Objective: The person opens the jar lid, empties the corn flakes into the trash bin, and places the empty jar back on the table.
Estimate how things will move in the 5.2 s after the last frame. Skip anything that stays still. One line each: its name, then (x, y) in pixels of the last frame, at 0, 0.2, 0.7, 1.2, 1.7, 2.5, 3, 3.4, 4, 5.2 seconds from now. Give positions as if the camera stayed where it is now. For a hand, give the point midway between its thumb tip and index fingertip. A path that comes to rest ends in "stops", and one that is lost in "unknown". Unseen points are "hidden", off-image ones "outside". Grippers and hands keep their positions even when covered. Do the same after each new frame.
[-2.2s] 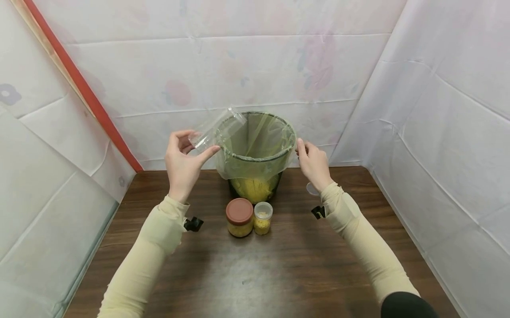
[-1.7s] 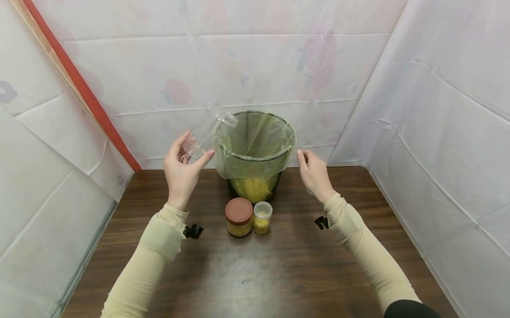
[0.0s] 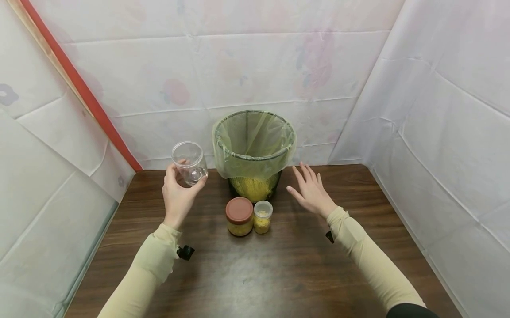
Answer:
clear plastic jar: (190, 163) (188, 166) (189, 173) (190, 180) (190, 182) (191, 174) stops
left hand: (188, 170) (186, 172) (185, 178) (187, 185) (186, 187) (185, 180) stops
right hand: (284, 177) (283, 180) (285, 187) (286, 192) (292, 195) (299, 199) (305, 200) (309, 201) stops

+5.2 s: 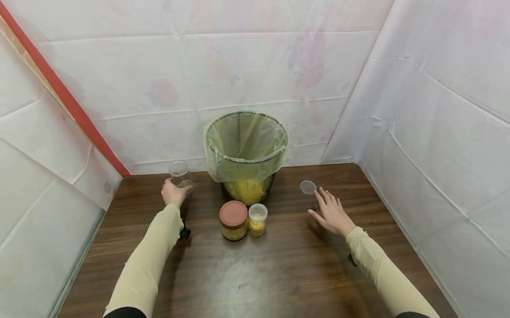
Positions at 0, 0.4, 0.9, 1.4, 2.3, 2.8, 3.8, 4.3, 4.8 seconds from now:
left hand: (173, 183) (166, 184) (165, 186) (171, 192) (180, 205) (180, 205) (190, 207) (206, 208) (221, 211)
right hand: (306, 201) (304, 200) (297, 200) (285, 203) (260, 210) (252, 211) (251, 212) (254, 210) (255, 210)

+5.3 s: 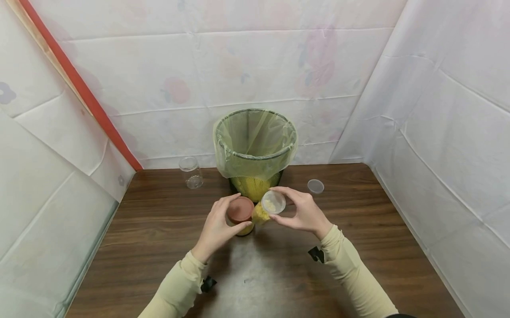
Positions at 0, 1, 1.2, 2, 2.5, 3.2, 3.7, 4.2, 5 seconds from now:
left hand: (239, 210) (249, 214) (249, 214) (248, 214) (247, 212) (250, 213) (251, 217) (255, 218) (260, 223)
right hand: (265, 204) (265, 205) (265, 204) (265, 201) (266, 189) (264, 192) (267, 195) (271, 196) (274, 195)

